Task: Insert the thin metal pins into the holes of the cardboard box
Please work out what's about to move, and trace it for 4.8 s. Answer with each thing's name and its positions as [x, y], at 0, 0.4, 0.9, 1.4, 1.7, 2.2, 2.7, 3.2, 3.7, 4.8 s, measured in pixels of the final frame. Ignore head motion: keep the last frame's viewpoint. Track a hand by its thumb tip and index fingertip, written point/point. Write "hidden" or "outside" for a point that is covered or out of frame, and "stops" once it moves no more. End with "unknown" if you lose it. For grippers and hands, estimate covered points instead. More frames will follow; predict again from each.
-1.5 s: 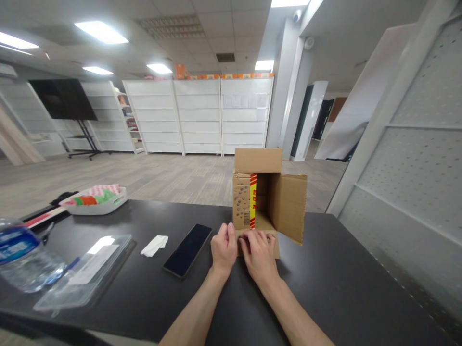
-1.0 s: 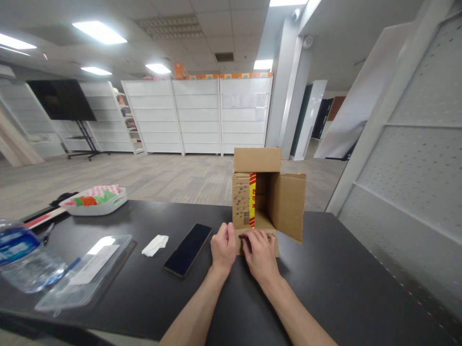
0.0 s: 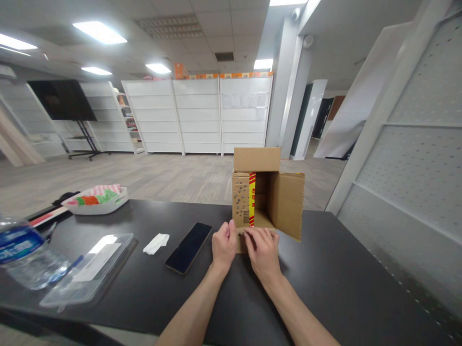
thin dark metal pin: [245, 233] [247, 231] [247, 231] [248, 231] [247, 232] [247, 233] [246, 236] [241, 257] [238, 264] [239, 264]
right hand: [249, 235]/[244, 232] [250, 234]/[249, 233] [252, 233]/[251, 236] [252, 233]/[252, 236] [252, 234]/[252, 236] [252, 236]/[249, 236] [250, 241]/[246, 237] [247, 261]/[241, 262] [244, 277]/[233, 275] [242, 275]/[236, 278]

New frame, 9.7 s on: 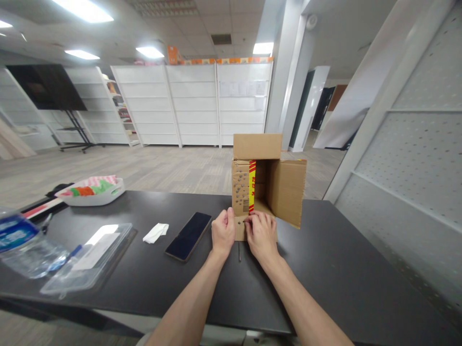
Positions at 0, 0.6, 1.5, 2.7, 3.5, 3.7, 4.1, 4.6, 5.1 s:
thin dark metal pin: [245, 221] [245, 221] [248, 219] [244, 239] [240, 252] stops
right hand: [249, 223]/[247, 222] [249, 223]/[247, 223] [257, 222]/[250, 214] [249, 241]/[245, 243] [246, 262]/[240, 265] stops

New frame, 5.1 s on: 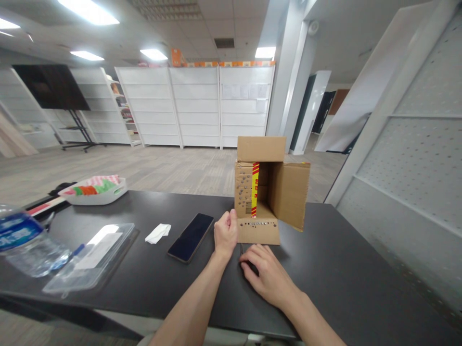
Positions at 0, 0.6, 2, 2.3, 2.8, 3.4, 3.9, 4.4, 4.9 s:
right hand: [247, 263]/[241, 265] [252, 225]/[250, 223] [252, 225]/[252, 225] [253, 225]/[252, 225] [253, 228]/[251, 226] [254, 228]/[252, 226] [254, 227]/[252, 226] [256, 224]/[253, 220] [255, 225]/[250, 221]

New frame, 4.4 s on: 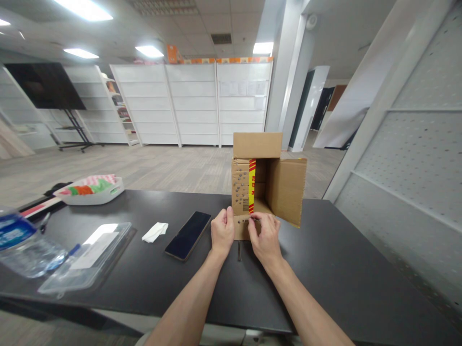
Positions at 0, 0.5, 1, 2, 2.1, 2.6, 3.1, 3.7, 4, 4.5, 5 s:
thin dark metal pin: [249, 218] [247, 218] [244, 238] [241, 251] stops
right hand: [253, 221]/[250, 217] [252, 222]/[247, 218] [249, 241]/[245, 244] [245, 263]/[238, 265] [245, 262]/[237, 264] [244, 262]/[234, 259] [242, 262]/[232, 259] [242, 261]/[233, 260] [242, 261]/[234, 257] [252, 235]/[248, 230] [253, 223]/[250, 223]

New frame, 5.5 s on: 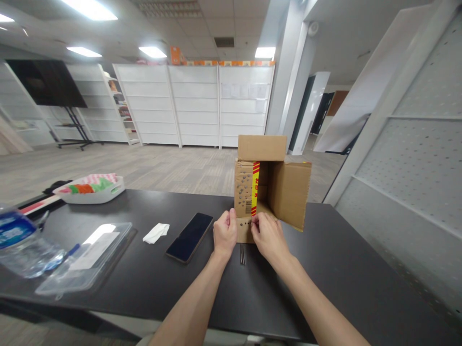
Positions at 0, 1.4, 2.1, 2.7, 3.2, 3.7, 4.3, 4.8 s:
thin dark metal pin: [252, 222] [245, 256] stops
thin dark metal pin: hidden hidden hidden hidden [254, 223] [253, 222] [252, 224] [254, 233]
right hand: [256, 222]/[253, 225] [252, 269]/[244, 271] [250, 266]/[244, 267] [253, 258]/[250, 258] [257, 229]/[255, 224] [257, 225]/[255, 223] [258, 222]/[256, 223] [260, 237]/[255, 236]

